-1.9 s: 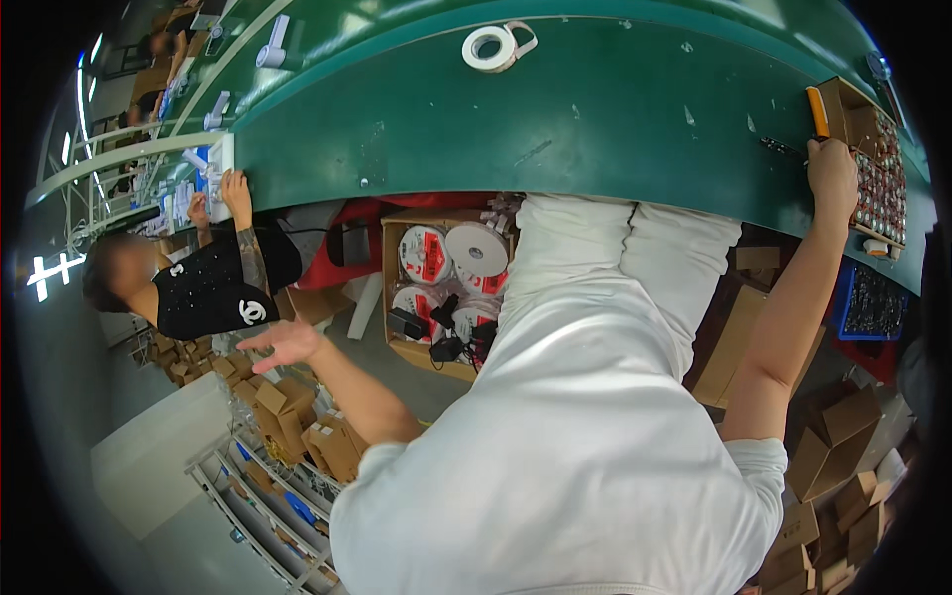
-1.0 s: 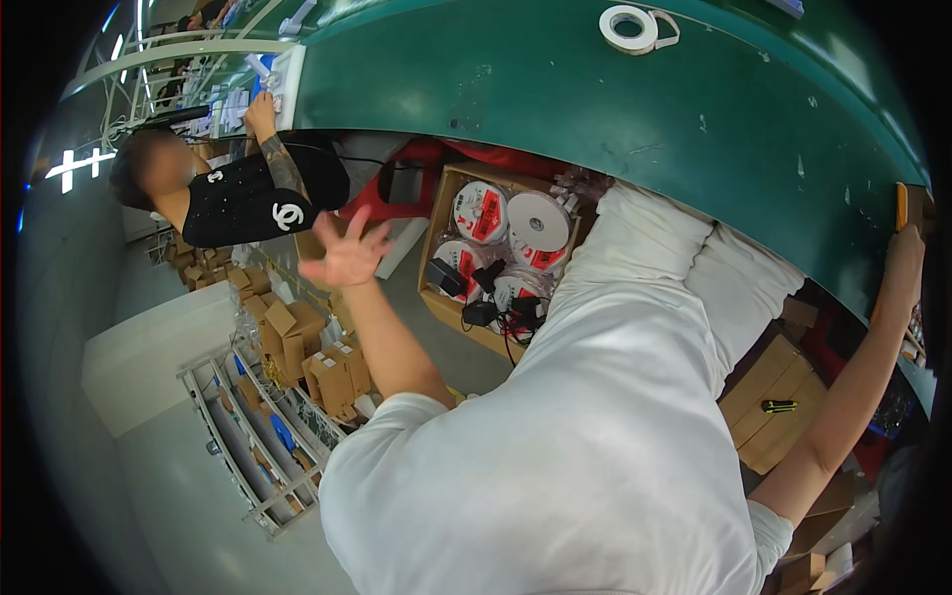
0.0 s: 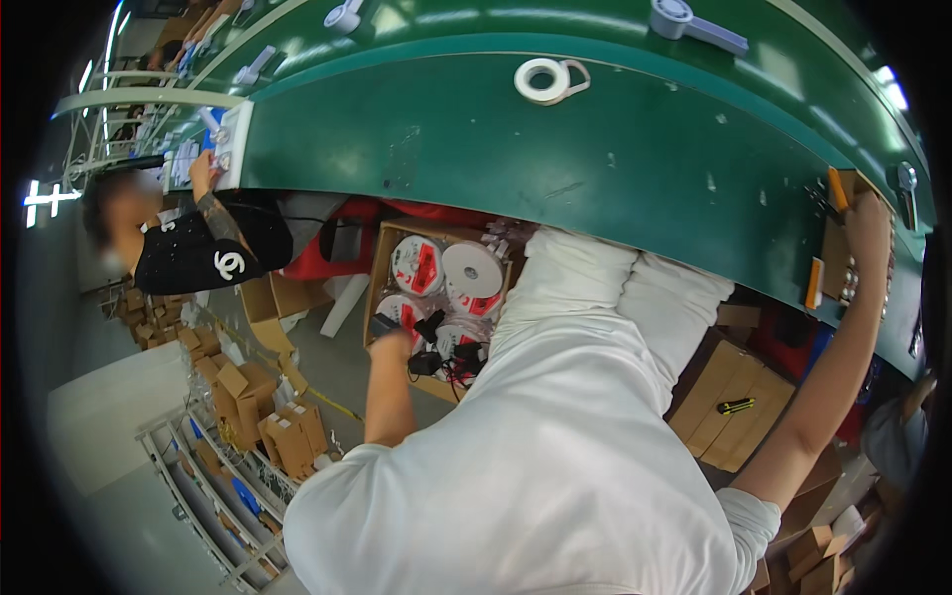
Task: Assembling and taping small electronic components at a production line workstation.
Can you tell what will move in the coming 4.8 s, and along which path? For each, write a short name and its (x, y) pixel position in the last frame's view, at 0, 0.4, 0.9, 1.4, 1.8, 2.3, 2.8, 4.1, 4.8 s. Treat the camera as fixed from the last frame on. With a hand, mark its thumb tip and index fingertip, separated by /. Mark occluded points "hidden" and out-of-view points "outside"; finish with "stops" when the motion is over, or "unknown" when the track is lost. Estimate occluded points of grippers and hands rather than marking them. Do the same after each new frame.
orange battery with circuit board: (837, 189) (845, 148) (797, 275) (780, 231) (846, 289) (835, 384) (782, 262) (706, 217) (793, 84)
lavender handheld fan housing: (692, 25) (692, 25) (692, 25) (692, 25) (759, 64) (720, 190) (707, 216) (702, 190) (776, 65)
left hand: (411, 308)/(406, 312) (475, 242)/(465, 254) (728, 252)/(741, 232) (714, 236)/(723, 191) (763, 58)/(764, 22) (711, 185)/(732, 170) (695, 220)/(699, 210) (708, 180)/(719, 167) (691, 142)/(696, 117)
right hand: (854, 206)/(858, 203) (856, 175)/(856, 172) (789, 247)/(795, 235) (729, 218)/(734, 202) (813, 271)/(815, 247) (817, 376)/(836, 360) (746, 249)/(775, 226) (698, 260)/(710, 240) (791, 123)/(797, 104)

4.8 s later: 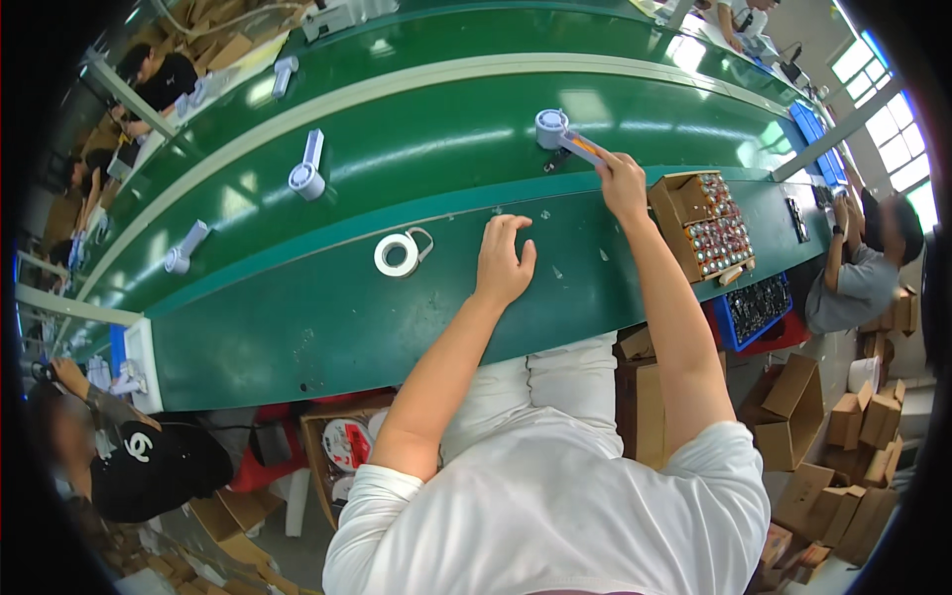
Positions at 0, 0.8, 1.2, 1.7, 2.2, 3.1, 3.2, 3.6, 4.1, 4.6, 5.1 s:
orange battery with circuit board: (586, 146) (653, 150) (653, 150) (653, 150) (653, 150) hidden hidden hidden hidden hidden hidden
orange battery with wires: (670, 276) (665, 273) (671, 288) (637, 321) (653, 354) (648, 401) (660, 424) (653, 382) (608, 400) (605, 352) (545, 276)
lavender handheld fan housing: (568, 138) (646, 148) stops
lavender handheld fan housing: (308, 168) (308, 168) (308, 168) (341, 152) (516, 273) (506, 275) (506, 275) (506, 275) (519, 285) (508, 281) (509, 278)
left hand: (525, 244)/(522, 222) (505, 437)/(522, 409) (275, 366)/(288, 356) (352, 160)/(320, 158) (489, 281)/(495, 235) (360, 502)/(345, 486) (380, 518)/(354, 515) (426, 401)/(426, 392) (503, 286)/(513, 284) (520, 270)/(511, 251) (499, 248)/(490, 230)
right hand: (597, 172)/(596, 153) (658, 290)/(672, 293) (671, 306)/(681, 300) (646, 328)/(651, 310) (673, 349)/(659, 332) (660, 380)/(644, 375) (668, 402)/(658, 397) (664, 372)/(654, 351) (615, 400)/(610, 370) (609, 360)/(610, 327) (542, 296)/(537, 265)

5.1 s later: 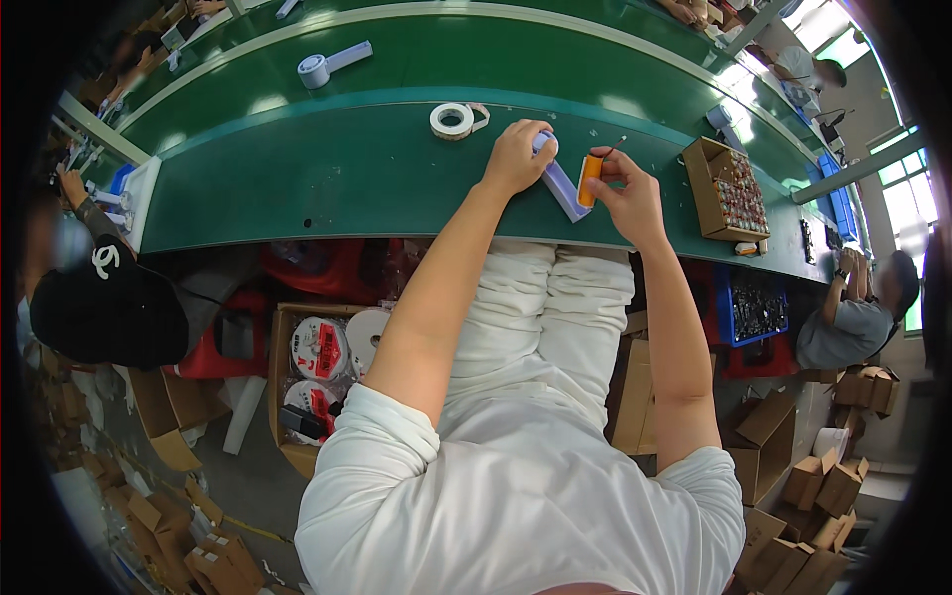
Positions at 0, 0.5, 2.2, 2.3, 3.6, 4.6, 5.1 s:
orange battery with wires: (589, 181) (569, 185) (642, 46) stops
lavender handheld fan housing: (555, 176) (555, 174) (631, 50) stops
left hand: (555, 141)/(549, 127) (552, 142)/(550, 134) (444, 64)/(429, 27) (423, 63)/(409, 27) (544, 303)/(553, 278) (575, 258)/(557, 225) (578, 267)/(556, 211)
right hand: (589, 184)/(591, 156) (572, 191)/(564, 175) (636, 218)/(639, 216) (635, 218)/(638, 216) (720, 252)/(747, 253) (655, 178)/(659, 166) (645, 203)/(638, 197)

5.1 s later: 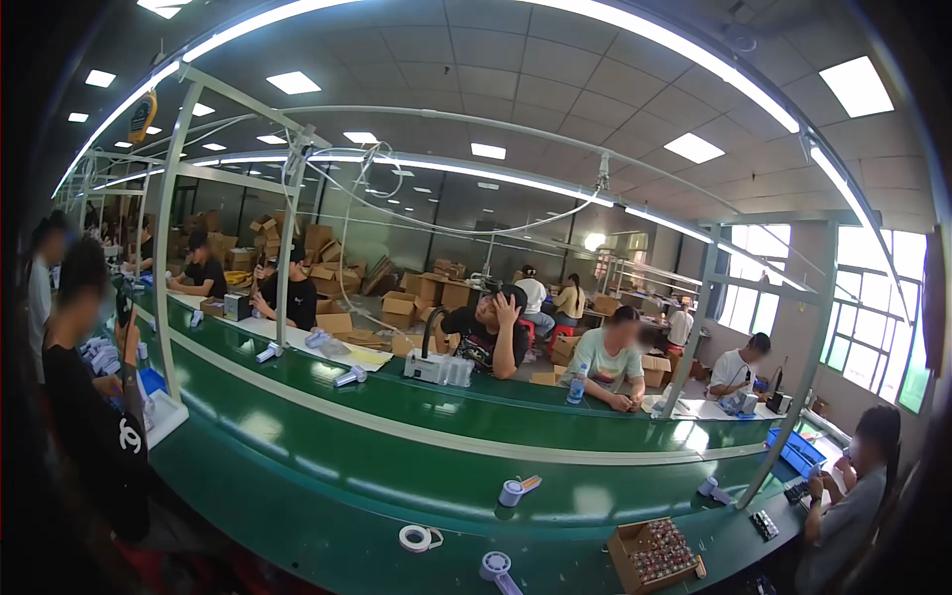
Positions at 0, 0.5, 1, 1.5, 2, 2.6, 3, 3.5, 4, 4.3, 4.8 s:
orange battery with wires: hidden (579, 592) (562, 587) (562, 586) (559, 586) outside outside (536, 586) (534, 588) (553, 591) (543, 588)
lavender handheld fan housing: (500, 573) (513, 579) (522, 582) (531, 581) (528, 578) (522, 575) (517, 559) stops
left hand: outside (522, 584)/(520, 573) (512, 594)/(520, 575) (522, 581)/(520, 578) (524, 579)/(521, 573) (517, 593)/(516, 580) (525, 577)/(519, 568) (518, 562)/(520, 557) stops
right hand: (573, 589)/(569, 585) outside/(562, 594) (563, 591)/(556, 584) outside/(555, 585) outside/(557, 587) outside outside outside/(537, 580) outside/(538, 576) (553, 592)/(555, 575) (545, 589)/(549, 573)

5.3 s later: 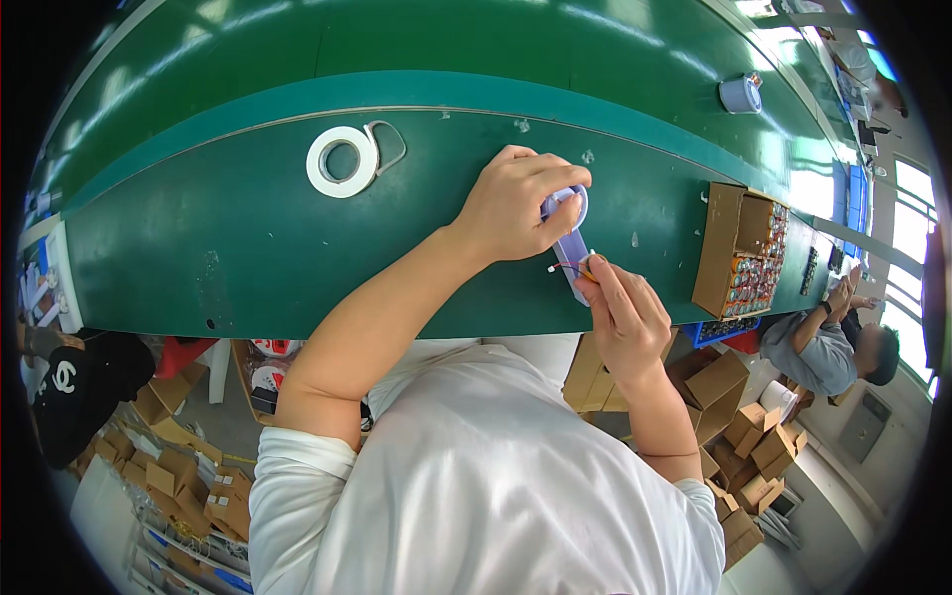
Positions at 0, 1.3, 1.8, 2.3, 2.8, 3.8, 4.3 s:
white tape roll: (342, 161) (342, 161) (342, 161) (342, 202) (443, 125) (562, 168) (539, 166)
orange battery with wires: (589, 272) (665, 134) (799, 169) stops
orange battery with wires: hidden hidden hidden hidden hidden (584, 196) (558, 181)
lavender handheld fan housing: (568, 238) (638, 142) (771, 177) stops
left hand: (574, 201)/(583, 184) (552, 136)/(519, 72) (514, 81)/(491, 30) (359, 223)/(337, 216) (460, 141)/(447, 118) (568, 181)/(566, 149) (541, 168)/(551, 155)
right hand: (584, 277)/(595, 254) (642, 241)/(644, 242) (713, 282)/(715, 280) (746, 191)/(754, 194) (733, 169)/(744, 173) (638, 154)/(625, 143) (637, 158)/(628, 158)

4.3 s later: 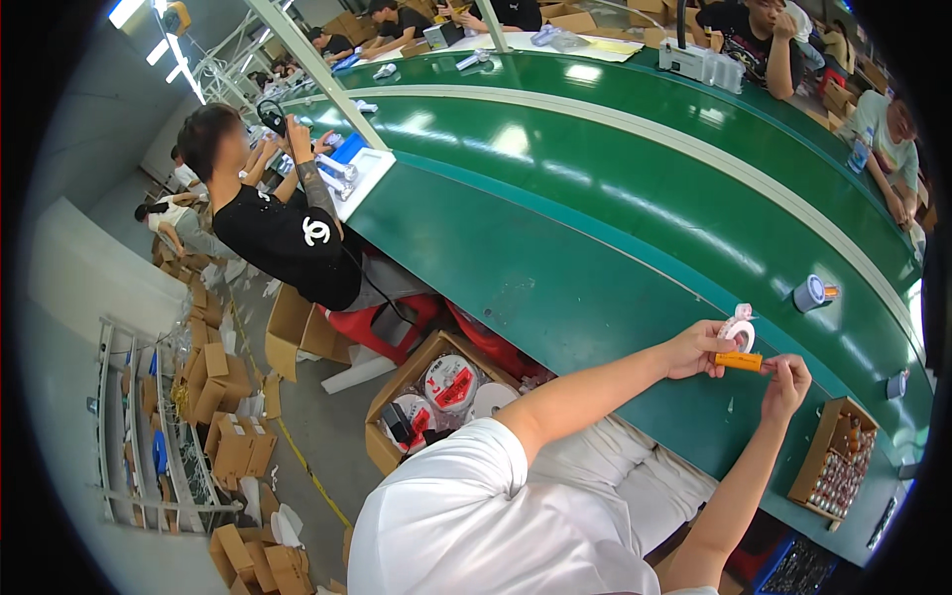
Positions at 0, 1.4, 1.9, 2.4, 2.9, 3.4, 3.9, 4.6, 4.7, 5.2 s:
white tape roll: (736, 332) (735, 323) (729, 317) (726, 307) (724, 312) (728, 317) (734, 321) (738, 348) stops
orange battery with wires: (738, 361) (760, 362) (749, 353) (748, 362) (741, 355) (739, 351) (732, 352) (768, 348) (766, 347) (787, 417)
left hand: (734, 342)/(740, 341) (736, 355)/(737, 339) (738, 340)/(731, 335) (733, 327)/(732, 319) (722, 338)/(722, 318) (720, 345)/(721, 327) (717, 345)/(726, 328) (717, 370)/(730, 359) (715, 367)/(729, 355) (711, 360)/(723, 349)
right hand: (783, 360)/(778, 361) (750, 348)/(744, 352) (738, 345)/(735, 345) (755, 353)/(754, 337) (740, 352)/(749, 340) (734, 349)/(750, 335) (728, 352)/(742, 338) (768, 347)/(774, 344) (764, 345)/(771, 346) (789, 419)/(800, 408)

